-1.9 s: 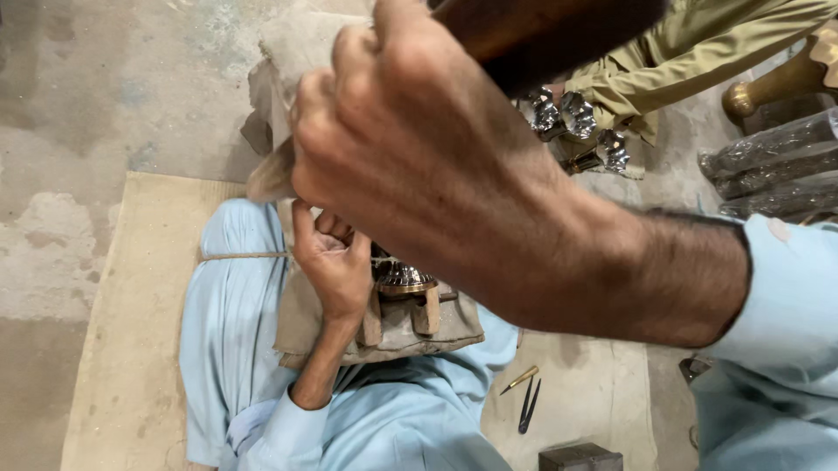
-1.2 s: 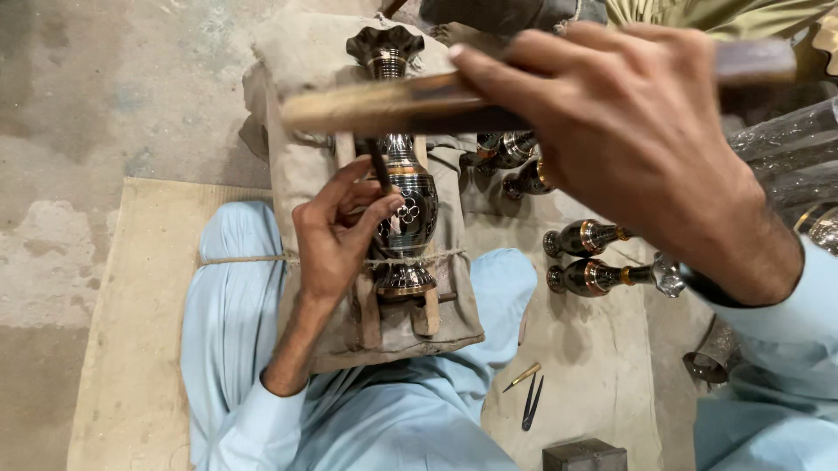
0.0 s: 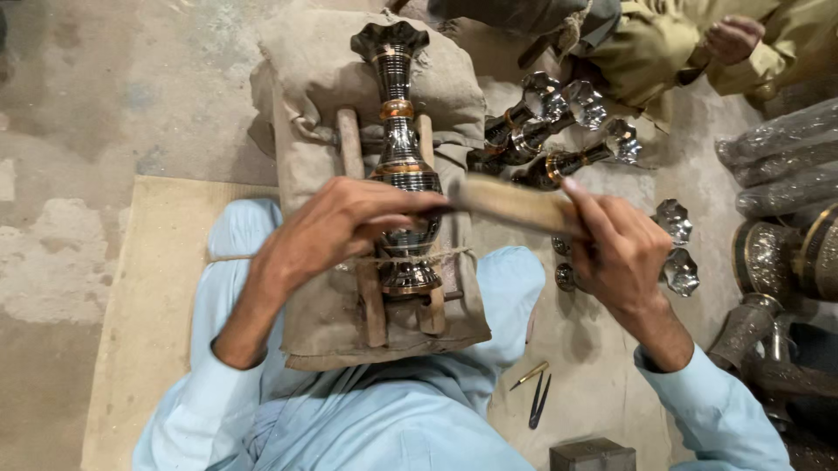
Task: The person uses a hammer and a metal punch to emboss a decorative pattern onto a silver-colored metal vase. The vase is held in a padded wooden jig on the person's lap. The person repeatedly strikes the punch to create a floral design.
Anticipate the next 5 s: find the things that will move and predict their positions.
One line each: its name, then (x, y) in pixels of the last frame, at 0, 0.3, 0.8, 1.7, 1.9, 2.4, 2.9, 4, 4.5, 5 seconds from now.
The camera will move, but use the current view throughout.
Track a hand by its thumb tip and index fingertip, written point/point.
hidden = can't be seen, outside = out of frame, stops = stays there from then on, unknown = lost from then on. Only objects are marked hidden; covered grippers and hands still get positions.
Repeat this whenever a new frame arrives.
wooden hammer stick: (550, 213) (524, 191) (565, 63) (478, 69) (477, 82) (425, 82) (380, 143) (576, 226) (502, 199) (472, 108)
dark metal punch: (435, 207) (363, 157) (368, 161) (350, 170) (350, 173) (330, 192) hidden (449, 209) (360, 170) (343, 189)
left hand: (385, 217)/(436, 203) (385, 192)/(361, 143) (385, 194)/(363, 149) (376, 201)/(345, 162) (377, 203)/(344, 165) (365, 206)/(328, 180) (404, 203)/(397, 172) (415, 225)/(451, 194) (386, 202)/(352, 161) (380, 199)/(334, 165)
right hand: (573, 214)/(570, 184) (562, 230)/(547, 167) (580, 114)/(558, 63) (496, 65)/(419, 26) (479, 45)/(399, 40) (349, 85)/(309, 35) (482, 145)/(527, 102) (544, 256)/(567, 236) (536, 237)/(522, 179) (479, 90)/(399, 56)

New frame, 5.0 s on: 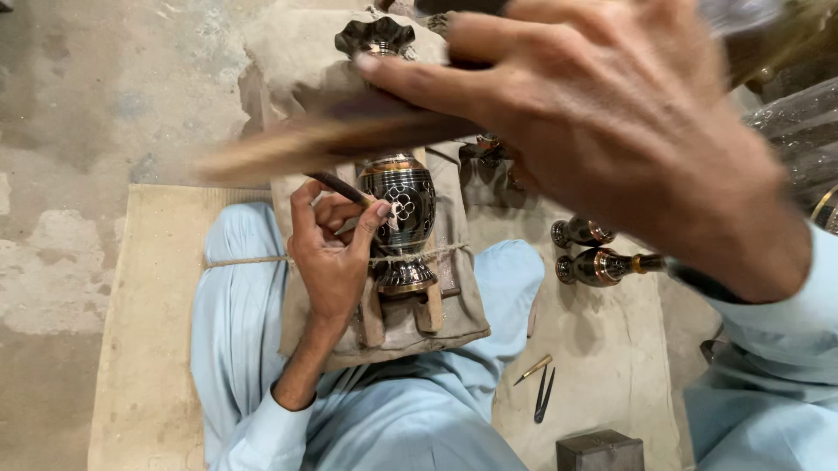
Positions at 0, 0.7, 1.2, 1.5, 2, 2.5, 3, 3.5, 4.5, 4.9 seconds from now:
wooden hammer stick: (471, 105) (510, 110) (509, 146) (568, 151) (519, 181) (526, 126) (458, 78) (428, 112) (508, 196) (566, 222)
dark metal punch: (346, 190) (374, 176) (420, 183) (433, 196) (391, 173) (338, 183) (338, 194) (333, 207) (458, 209) (457, 218)
left hand: (383, 198)/(336, 165) (396, 203)/(366, 160) (407, 215)/(412, 166) (412, 218)/(432, 172) (385, 205)/(381, 160) (371, 209)/(333, 173) (374, 214)/(338, 185) (368, 218)/(326, 195) (424, 232)/(466, 197) (401, 223)/(452, 200)
right hand: (478, 85)/(396, 54) (536, 119)/(472, 56) (572, 172)/(543, 107) (572, 195)/(567, 140) (564, 220)/(554, 167) (533, 133)/(495, 91) (436, 66)/(365, 52) (345, 114)/(286, 66) (542, 253)/(549, 202) (540, 257)/(556, 229)

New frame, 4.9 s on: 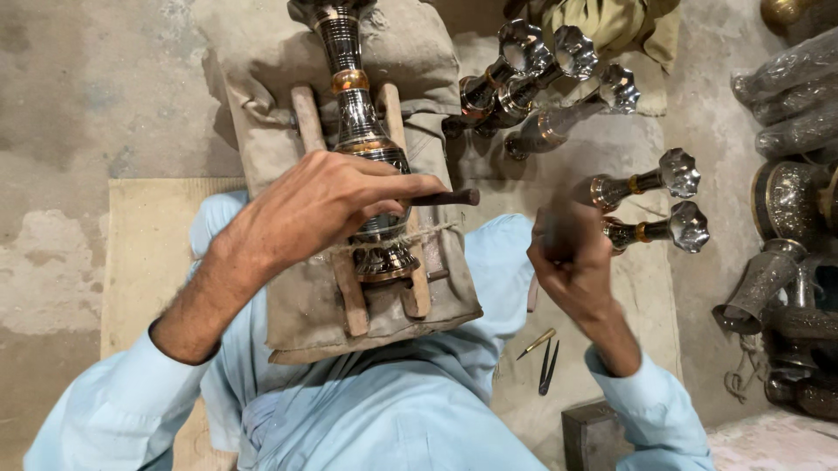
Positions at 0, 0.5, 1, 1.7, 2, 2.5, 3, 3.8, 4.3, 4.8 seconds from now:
wooden hammer stick: (566, 196) (556, 160) (500, 151) (433, 100) (370, 55) (508, 89) (569, 162) (493, 221) (503, 197) (506, 143)
dark metal punch: (440, 199) (418, 175) (344, 156) (319, 181) (335, 166) (380, 165) (425, 191) (430, 165) (427, 191) (417, 167)
left hand: (381, 208)/(433, 180) (389, 204)/(407, 154) (368, 191)/(330, 147) (354, 192)/(303, 165) (361, 190)/(323, 153) (378, 199)/(367, 146) (388, 219)/(416, 182) (403, 202)/(428, 145) (387, 206)/(441, 172) (390, 202)/(406, 156)
right hand: (538, 235)/(553, 205) (557, 214)/(563, 172) (540, 199)/(531, 130) (487, 97)/(394, 34) (488, 101)/(424, 5) (560, 149)/(531, 76) (556, 217)/(567, 169) (503, 260)/(510, 211) (535, 224)/(553, 193) (550, 193)/(558, 137)

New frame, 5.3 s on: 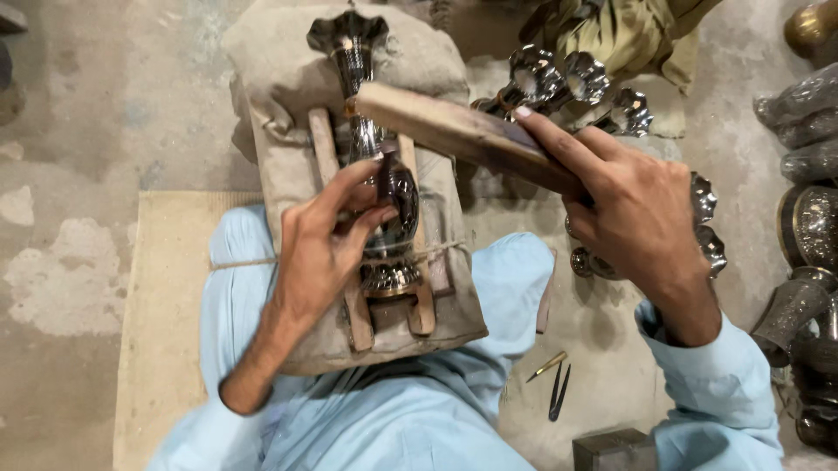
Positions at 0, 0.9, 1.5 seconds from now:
wooden hammer stick: (504, 147) (489, 110) (512, 170)
dark metal punch: (385, 174) (376, 172) (417, 182)
left hand: (384, 207)/(378, 159) (389, 209)/(366, 164) (399, 215)/(409, 164)
right hand: (571, 195)/(532, 119) (544, 145)/(510, 68) (559, 191)/(553, 145)

